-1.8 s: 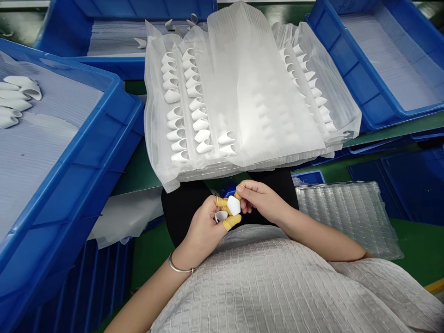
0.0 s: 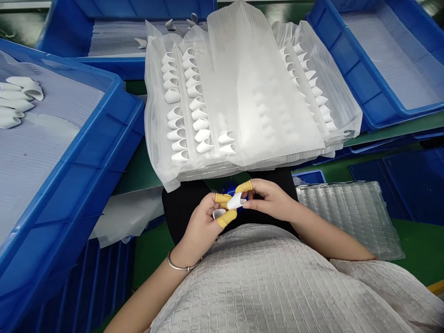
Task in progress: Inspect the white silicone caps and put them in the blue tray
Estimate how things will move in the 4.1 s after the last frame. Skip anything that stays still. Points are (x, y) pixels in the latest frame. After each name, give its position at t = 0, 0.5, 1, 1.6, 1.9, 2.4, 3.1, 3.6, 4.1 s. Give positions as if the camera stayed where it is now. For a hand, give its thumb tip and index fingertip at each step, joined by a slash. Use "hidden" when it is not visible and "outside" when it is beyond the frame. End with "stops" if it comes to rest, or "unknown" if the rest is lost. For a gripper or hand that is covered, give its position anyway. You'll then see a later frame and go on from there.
left hand: (235, 211)/(230, 206) (232, 209)/(228, 204) (232, 208)/(226, 206) (232, 208)/(227, 205) (235, 212)/(230, 198) (236, 212)/(223, 210) (236, 213)/(220, 213) (237, 214)/(222, 210) (239, 214)/(224, 211)
right hand: (242, 206)/(236, 194) (241, 212)/(234, 193) (239, 211)/(234, 194) (238, 208)/(235, 196) (239, 209)/(236, 199) (233, 203)/(240, 203) (235, 207)/(240, 203) stops

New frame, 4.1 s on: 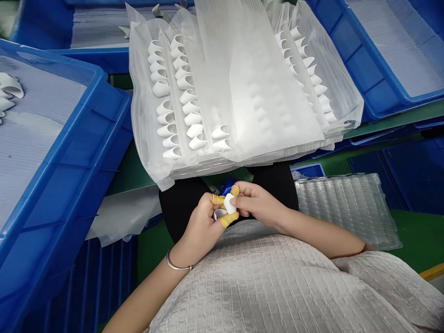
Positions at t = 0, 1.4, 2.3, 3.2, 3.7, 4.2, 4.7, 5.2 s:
white silicone cap: (230, 203) (236, 207) (224, 201) (218, 121) stops
white silicone cap: (220, 215) (223, 216) (205, 214) (214, 197) (226, 197) (235, 203) (230, 198) (232, 200)
left hand: (236, 212)/(220, 209) (238, 217)/(228, 213) (222, 217)/(214, 195) (220, 206)/(221, 191) (233, 207)/(226, 192) (236, 212)/(234, 209) (235, 206)/(232, 195) (236, 209)/(223, 203)
right hand: (232, 205)/(237, 202) (233, 199)/(240, 197) (224, 193)/(239, 199) (220, 156)/(229, 164) (228, 192)/(234, 196) (234, 177)/(244, 193) (236, 199)/(236, 201) (225, 214)/(239, 199)

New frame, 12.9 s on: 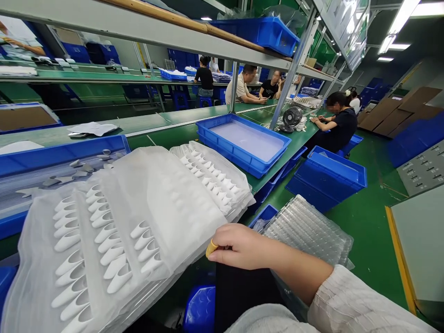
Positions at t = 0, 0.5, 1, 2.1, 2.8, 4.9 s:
white silicone cap: hidden hidden outside (180, 311) outside outside
right hand: (208, 262)/(214, 262) (213, 257)/(220, 259) (178, 332)/outside (180, 320)/(179, 306) (182, 321)/(177, 322) unknown

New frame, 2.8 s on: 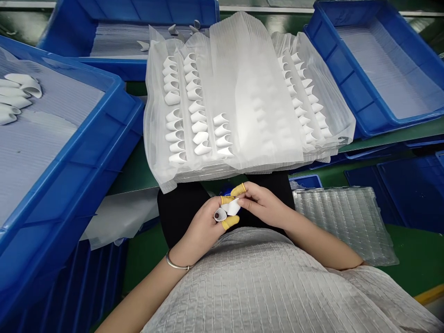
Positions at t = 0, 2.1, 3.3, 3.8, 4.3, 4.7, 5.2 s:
white silicone cap: (233, 206) (216, 210) (230, 206) (229, 203) (229, 205) (205, 131) hidden
white silicone cap: (220, 216) (203, 216) (215, 218) (217, 215) (216, 214) (205, 203) (198, 203)
left hand: (237, 217)/(232, 207) (223, 225)/(221, 190) (233, 214)/(227, 208) (234, 212)/(221, 211) (234, 213)/(222, 209) (212, 210)/(213, 194) (205, 209)/(208, 196)

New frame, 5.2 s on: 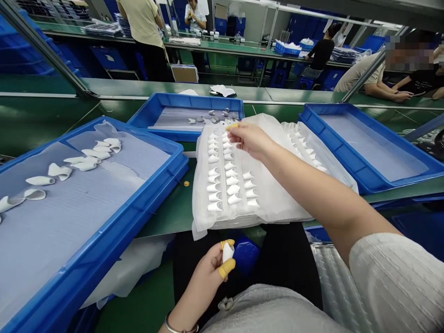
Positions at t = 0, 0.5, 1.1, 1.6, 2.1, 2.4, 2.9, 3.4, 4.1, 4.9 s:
white silicone cap: (228, 253) (251, 245) (260, 250) (261, 255) (262, 254) (261, 253) (263, 259) (263, 255) (262, 254) (266, 253)
left hand: (236, 259)/(235, 244) (255, 253)/(253, 236) (259, 261)/(255, 257) (262, 266)/(257, 263) (266, 264)/(259, 247) (269, 261)/(263, 253) (266, 273)/(256, 270) (262, 268)/(254, 270) (266, 265)/(258, 256) (263, 263)/(256, 269)
right hand: (232, 130)/(229, 133) (257, 248)/(262, 244) (256, 260)/(270, 255) (269, 228)/(272, 245) (266, 245)/(269, 254) (267, 250)/(266, 255) (260, 241)/(271, 256) (258, 258)/(270, 256) (268, 258)/(262, 248) (267, 232)/(264, 250)

